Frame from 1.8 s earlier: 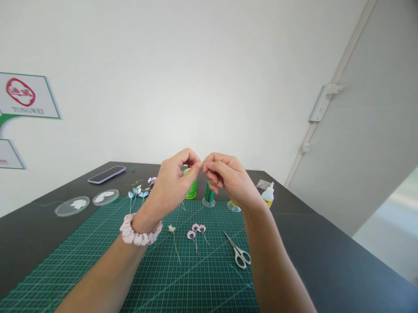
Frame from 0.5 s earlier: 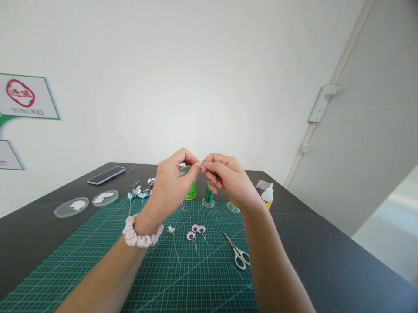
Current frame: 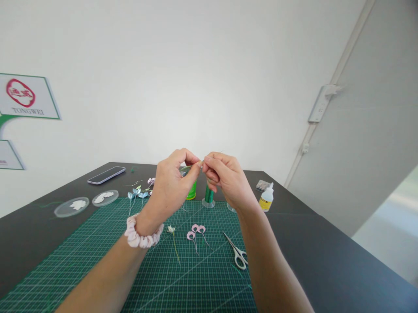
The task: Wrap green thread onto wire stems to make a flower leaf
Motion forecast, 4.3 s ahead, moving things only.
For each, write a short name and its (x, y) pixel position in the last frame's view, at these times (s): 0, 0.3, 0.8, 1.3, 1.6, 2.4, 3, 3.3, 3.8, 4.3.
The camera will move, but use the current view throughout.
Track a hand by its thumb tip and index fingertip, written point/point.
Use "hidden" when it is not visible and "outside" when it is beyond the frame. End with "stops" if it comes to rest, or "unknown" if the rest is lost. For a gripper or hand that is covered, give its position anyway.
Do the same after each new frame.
thin wire stem with green thread and leaf: (202, 165) (205, 166) (206, 171) (206, 170) (204, 166) (203, 162) (199, 191) (189, 250) hidden hidden
left hand: (198, 164)/(199, 169) (203, 164)/(203, 173) (205, 170)/(203, 183) (206, 168)/(203, 179) (204, 164)/(203, 174) (200, 162)/(202, 169) (193, 192)/(197, 205) (187, 247)/(187, 258) unknown
right hand: (203, 157)/(206, 172) (206, 162)/(210, 176) (204, 166)/(208, 183) (207, 162)/(211, 179) (207, 168)/(208, 175) (207, 165)/(208, 172) (201, 185)/(203, 207) (190, 240)/(197, 268) unknown

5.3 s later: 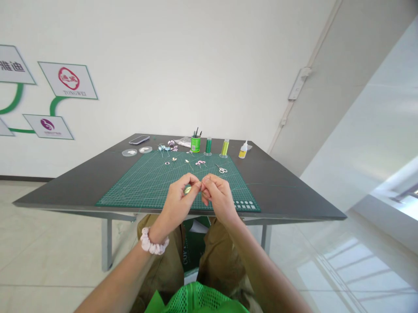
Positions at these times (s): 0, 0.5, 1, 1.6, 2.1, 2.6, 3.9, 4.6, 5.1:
thin wire stem with green thread and leaf: (201, 183) (190, 212) (191, 237) (194, 264) (190, 289) outside (186, 288) (186, 282) (184, 288)
left hand: (200, 183)/(200, 192) (190, 211)/(186, 227) (197, 241)/(189, 256) (197, 269)/(190, 291) (190, 297)/outside outside (188, 294)/(183, 307) (185, 283)/(183, 290) (181, 292)/(182, 303)
right hand: (201, 179)/(204, 191) (192, 207)/(191, 226) (197, 228)/(195, 252) (199, 254)/(197, 284) (194, 277)/(190, 312) outside (188, 285)/(186, 307) (186, 284)/(184, 301) (182, 300)/(179, 307)

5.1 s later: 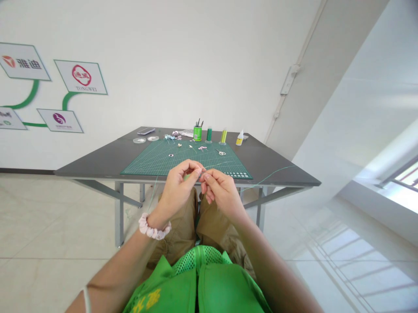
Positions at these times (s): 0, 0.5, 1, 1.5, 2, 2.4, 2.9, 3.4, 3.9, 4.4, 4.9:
right hand: (202, 174)/(200, 183) (202, 176)/(203, 187) (209, 178)/(205, 170) (204, 179)/(203, 177) (203, 174)/(202, 176) (205, 170)/(203, 175) stops

